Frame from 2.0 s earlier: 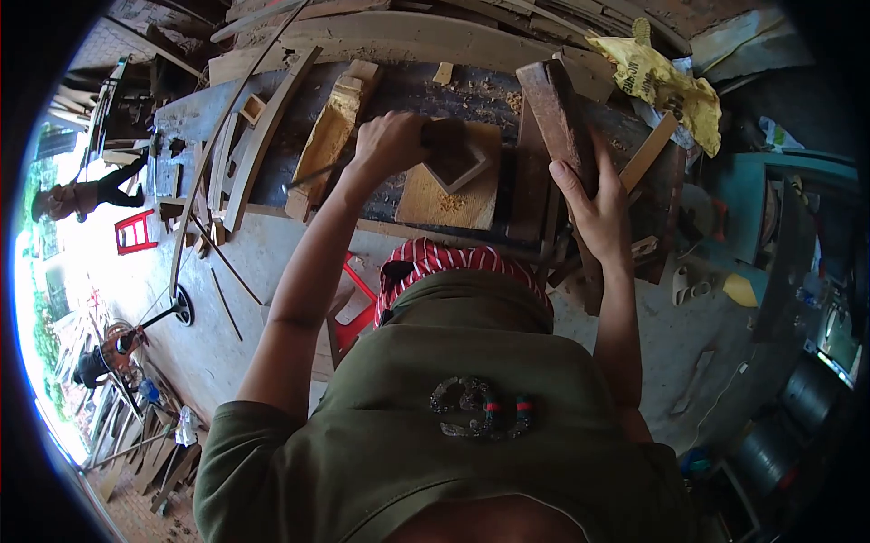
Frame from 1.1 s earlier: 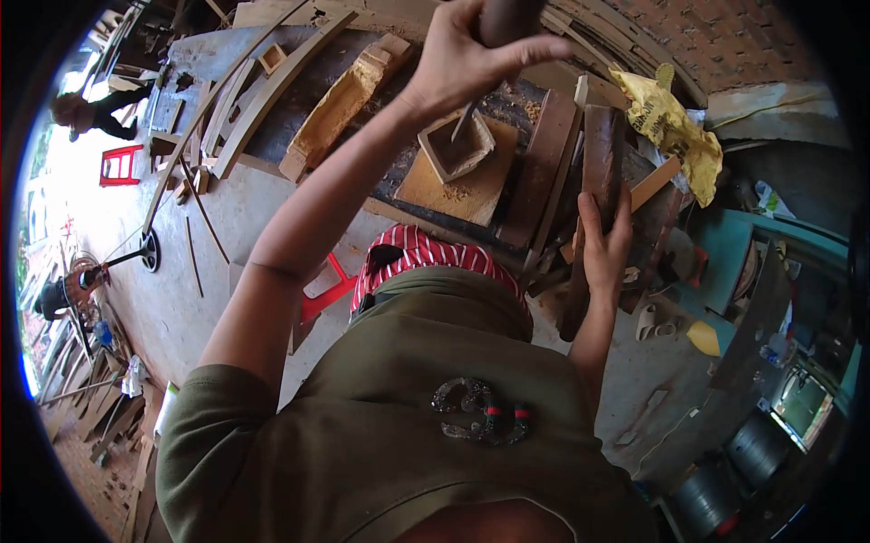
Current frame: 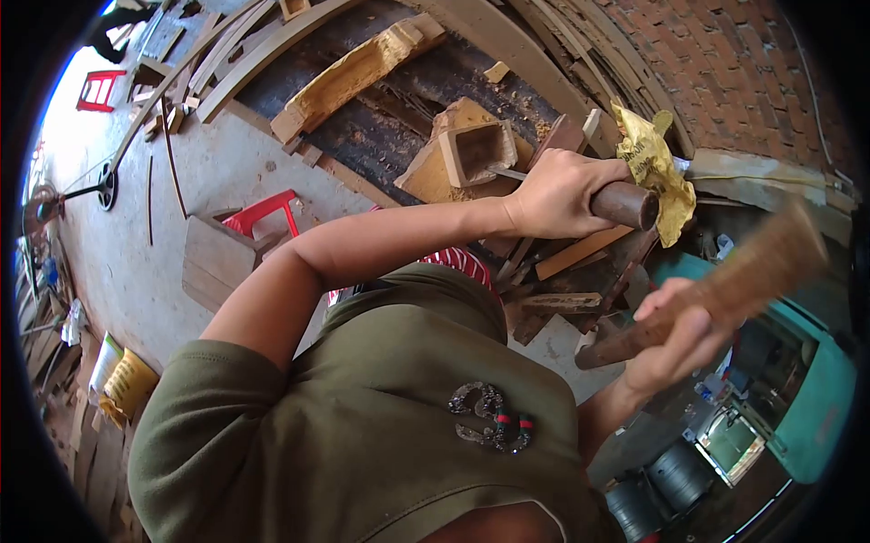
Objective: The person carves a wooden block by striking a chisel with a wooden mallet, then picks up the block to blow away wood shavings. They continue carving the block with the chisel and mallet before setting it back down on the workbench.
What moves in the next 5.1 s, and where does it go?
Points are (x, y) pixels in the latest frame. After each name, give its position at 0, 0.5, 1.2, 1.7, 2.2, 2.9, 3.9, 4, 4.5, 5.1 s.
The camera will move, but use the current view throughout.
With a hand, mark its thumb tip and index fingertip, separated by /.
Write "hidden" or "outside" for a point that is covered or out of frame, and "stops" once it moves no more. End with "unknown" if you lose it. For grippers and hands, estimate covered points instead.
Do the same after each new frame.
wooden-handled chisel: (617, 202) (614, 218) (621, 177) (622, 216) (595, 202) (610, 192) (625, 205) (600, 183) (617, 192) (599, 195)
long wooden club mallet: (707, 301) (651, 271) (647, 292) (690, 317) (641, 254) (672, 282) (697, 281) (644, 244) (674, 270) (691, 287)
left hand: (614, 221)/(621, 192) (602, 234)/(615, 206) (620, 199)/(619, 174) (615, 229)/(621, 203) (591, 209)/(601, 184) (612, 204)/(610, 181) (616, 212)/(619, 184) (603, 201)/(603, 173) (617, 209)/(619, 178) (591, 211)/(599, 182)
right hand: (696, 300)/(712, 256) (643, 288)/(681, 251) (641, 291)/(671, 268) (687, 315)/(720, 280) (638, 264)/(688, 229) (676, 284)/(706, 252) (666, 271)/(706, 230) (640, 254)/(691, 213) (675, 276)/(705, 239) (661, 276)/(690, 239)

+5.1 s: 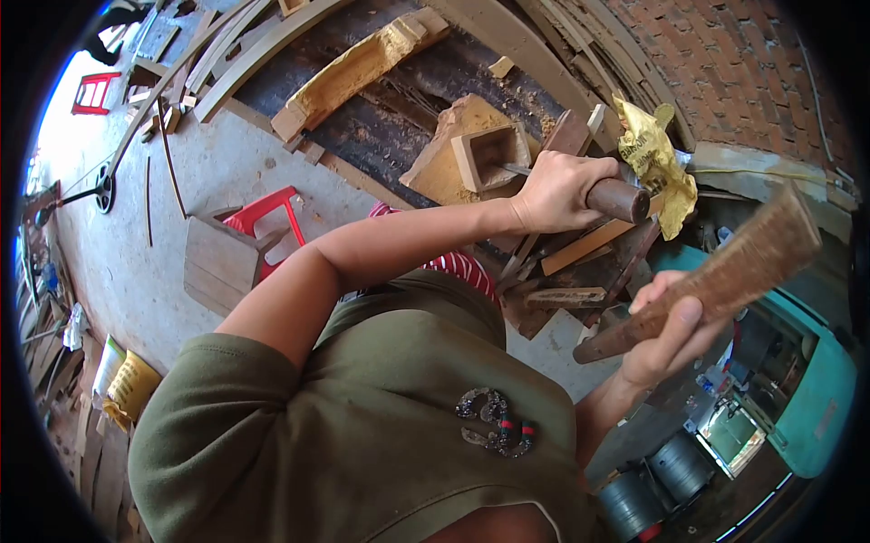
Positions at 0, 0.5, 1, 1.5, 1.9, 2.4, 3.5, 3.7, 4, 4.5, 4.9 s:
wooden-handled chisel: (610, 197) (637, 207) (638, 206) (613, 200) (631, 236) (633, 218) (431, 162) (432, 156) (434, 147) (616, 178) (611, 250)
long wooden club mallet: (701, 292) (676, 284) (688, 280) (683, 280) (677, 279) (696, 298) (553, 266) (556, 258) (537, 271) (545, 314) (590, 338)
hollowed square wooden block: (491, 157) (491, 157) (491, 157) (491, 157) (491, 157) (491, 157) (515, 161) (518, 155) (519, 167) (485, 159) (485, 159)
left hand: (603, 212)/(611, 183) (633, 225)/(639, 193) (636, 228)/(638, 196) (605, 217)/(616, 191) (616, 246)/(630, 220) (625, 233)/(632, 205) (501, 199)/(513, 133) (498, 194)/(515, 133) (516, 183)/(528, 129) (628, 214)/(633, 180) (610, 261)/(609, 234)
right hand: (673, 282)/(701, 243) (681, 284)/(705, 250) (688, 291)/(725, 253) (681, 290)/(712, 248) (676, 284)/(705, 252) (703, 311)/(727, 262) (553, 249)/(564, 231) (557, 249)/(555, 238) (535, 264)/(530, 263) (553, 308)/(533, 311) (592, 340)/(586, 322)

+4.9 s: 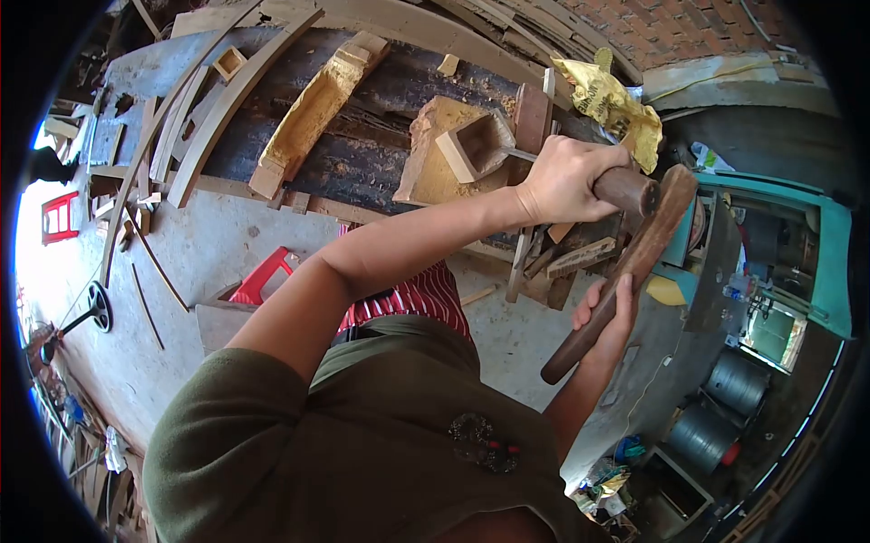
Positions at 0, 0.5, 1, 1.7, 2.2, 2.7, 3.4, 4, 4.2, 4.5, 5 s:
wooden-handled chisel: (618, 187) (618, 194) (598, 166) (603, 170) (606, 179) (589, 181) (606, 149) (601, 186) (600, 172) (607, 153) (603, 181)
long wooden club mallet: (627, 276) (672, 269) (719, 294) (651, 231) (693, 239) (632, 220) (666, 234) (639, 224) (678, 231) (664, 239) (647, 232)
left hand: (621, 198)/(613, 174) (617, 202)/(614, 178) (603, 178)/(594, 154) (606, 185)/(603, 157) (607, 197)/(604, 167) (593, 193)/(591, 166) (605, 168)/(600, 138) (597, 200)/(602, 169) (592, 187)/(593, 158) (604, 170)/(602, 141) (596, 191)/(602, 161)
right hand: (630, 276)/(616, 264) (677, 285)/(663, 247) (703, 314)/(706, 261) (637, 261)/(653, 227) (671, 280)/(683, 242) (626, 262)/(658, 225) (649, 267)/(668, 234) (631, 265)/(661, 222) (647, 274)/(678, 234) (641, 271)/(669, 237) (636, 267)/(666, 227)

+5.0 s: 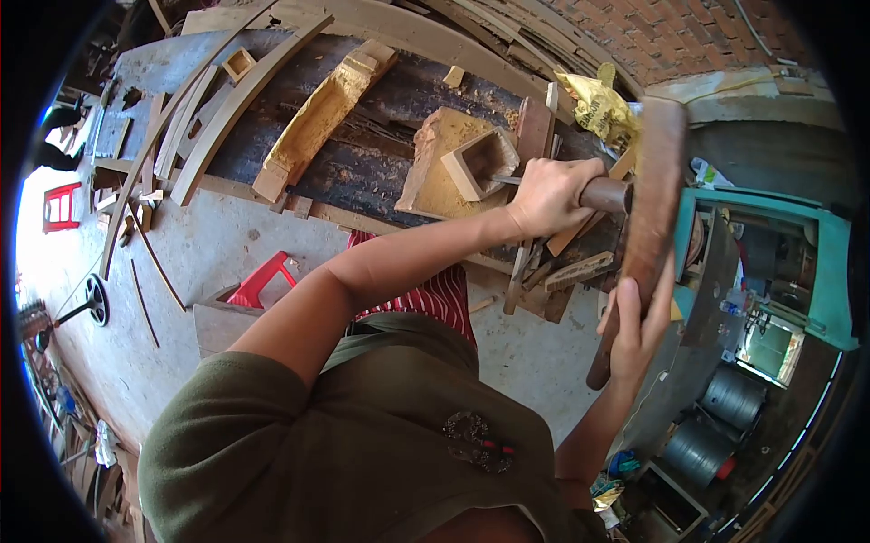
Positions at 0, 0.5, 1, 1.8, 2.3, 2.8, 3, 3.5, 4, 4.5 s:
wooden-handled chisel: (602, 194) (620, 169) (614, 184) (621, 180) (601, 181) (591, 172) (596, 191) (626, 179) (603, 179) (621, 187)
long wooden club mallet: (644, 244) (676, 252) (714, 280) (677, 250) (687, 234) (693, 236) (647, 220) (668, 257) (709, 262) (695, 249)
left hand: (595, 204)/(602, 174) (611, 187)/(611, 156) (598, 199)/(601, 166) (615, 197)/(616, 165) (593, 197)/(596, 167) (589, 190)/(587, 159) (589, 200)/(592, 175) (621, 188)/(625, 160) (604, 192)/(602, 168) (619, 197)/(616, 173)
right hand: (633, 278)/(664, 240) (652, 286)/(677, 250) (683, 305)/(701, 267) (667, 280)/(684, 250) (658, 268)/(678, 231) (672, 272)/(686, 235) (646, 262)/(669, 227) (652, 280)/(669, 253) (691, 291)/(702, 252) (684, 281)/(692, 247)

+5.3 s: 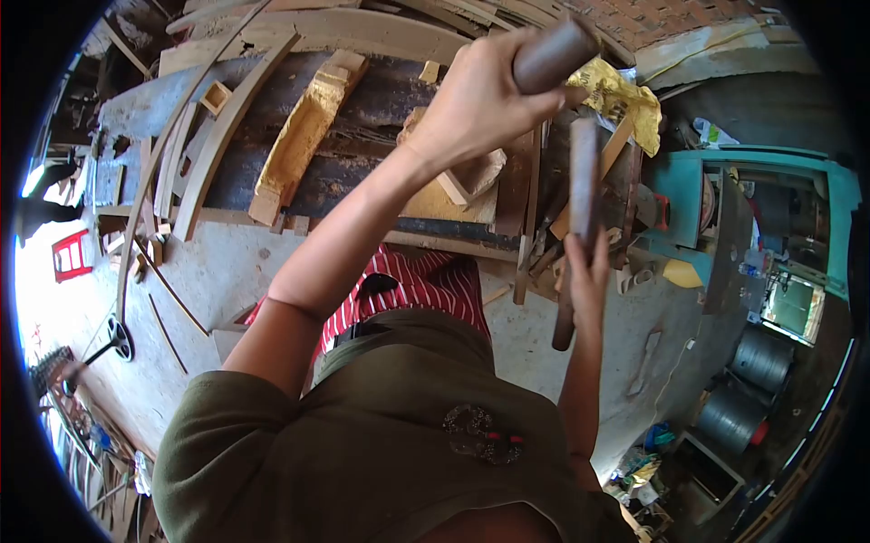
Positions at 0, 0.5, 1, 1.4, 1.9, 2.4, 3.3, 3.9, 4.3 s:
wooden-handled chisel: (544, 64) (401, 194) (376, 175) (434, 130) outside (517, 67) (537, 158) (539, 62) (547, 121)
long wooden club mallet: (580, 228) (537, 235) (538, 241) (533, 241) (538, 243) (542, 242) (628, 191) (620, 207) (688, 213)
hollowed square wooden block: (472, 176) (490, 165) (457, 133) (485, 142) (471, 155) stops
left hand: (566, 103)/(547, 73) (478, 209)/(470, 127) (411, 103)/(417, 134) (440, 160)/(464, 104) (520, 35)/(504, 30) (559, 83)/(538, 85) (553, 179)/(555, 154) (570, 95)/(547, 95) (570, 147)/(558, 128)
right hand: (571, 237)/(590, 217) (530, 231)/(551, 223) (526, 239)/(545, 230) (524, 237)/(543, 228) (535, 241)/(552, 232) (539, 243)/(553, 237) (617, 246)/(643, 187) (609, 242)/(631, 196) (656, 245)/(679, 194)

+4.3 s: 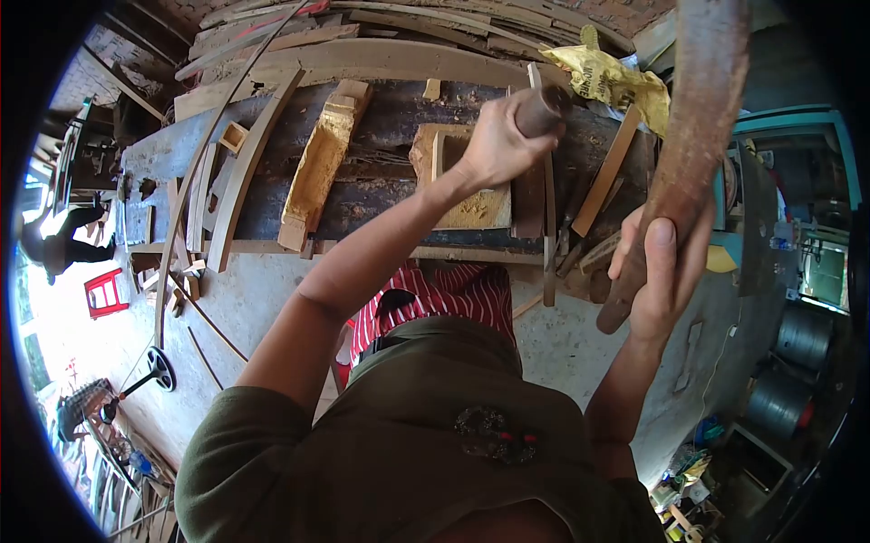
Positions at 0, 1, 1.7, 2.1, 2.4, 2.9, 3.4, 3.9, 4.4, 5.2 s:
wooden-handled chisel: (536, 115) (551, 150) (525, 88) (529, 136) (516, 154) (502, 73) (535, 147) (489, 59) (539, 124) (464, 60)
long wooden club mallet: (680, 176) (648, 155) (624, 189) (628, 176) (581, 171) (612, 188) (597, 154) (612, 182) (640, 168) (631, 185)
left hand: (561, 137)/(548, 121) (561, 172)/(557, 143) (547, 122)/(530, 110) (540, 162)/(542, 127) (538, 171)/(540, 138) (538, 94)/(525, 96) (557, 161)/(551, 139) (528, 76)/(513, 82) (555, 144)/(553, 122) (497, 50)/(478, 54)
right hand: (649, 214)/(671, 160) (621, 217)/(648, 157) (614, 228)/(637, 178) (618, 211)/(659, 146) (572, 216)/(617, 143) (600, 227)/(628, 177) (586, 198)/(627, 136) (597, 226)/(630, 176) (615, 194)/(651, 135) (612, 223)/(639, 181)

